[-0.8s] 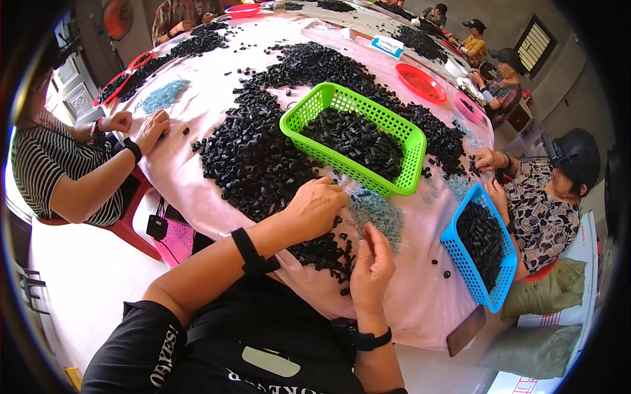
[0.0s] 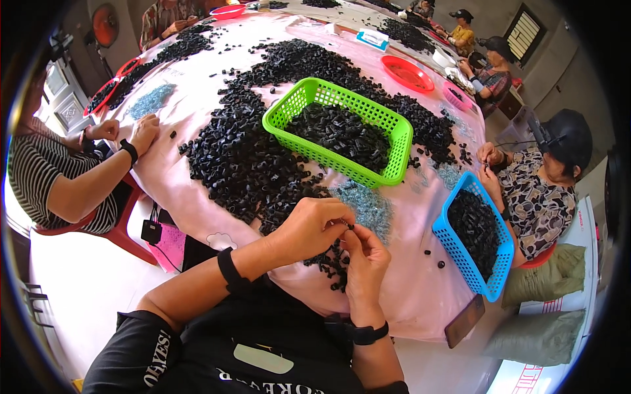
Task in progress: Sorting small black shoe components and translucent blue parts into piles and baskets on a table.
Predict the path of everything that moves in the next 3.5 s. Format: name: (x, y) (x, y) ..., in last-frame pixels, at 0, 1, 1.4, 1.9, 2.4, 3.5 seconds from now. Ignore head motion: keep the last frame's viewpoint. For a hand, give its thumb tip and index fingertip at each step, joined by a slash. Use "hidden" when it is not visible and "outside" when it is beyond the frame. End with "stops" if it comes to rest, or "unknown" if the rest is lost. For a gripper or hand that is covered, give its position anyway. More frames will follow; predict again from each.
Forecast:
small black plastic cap: (351, 227) (345, 230) (342, 232) (353, 229) (366, 226) (353, 228)
left hand: (344, 226)/(348, 219) (339, 221)/(349, 214) (332, 231)/(351, 215) (335, 236)/(359, 217) (326, 222)/(330, 216) (350, 224)/(361, 216)
right hand: (350, 232)/(349, 224) (346, 234)/(347, 226) (343, 235)/(344, 226) (343, 236)/(344, 227) (364, 229)/(367, 217) (351, 232)/(355, 223)

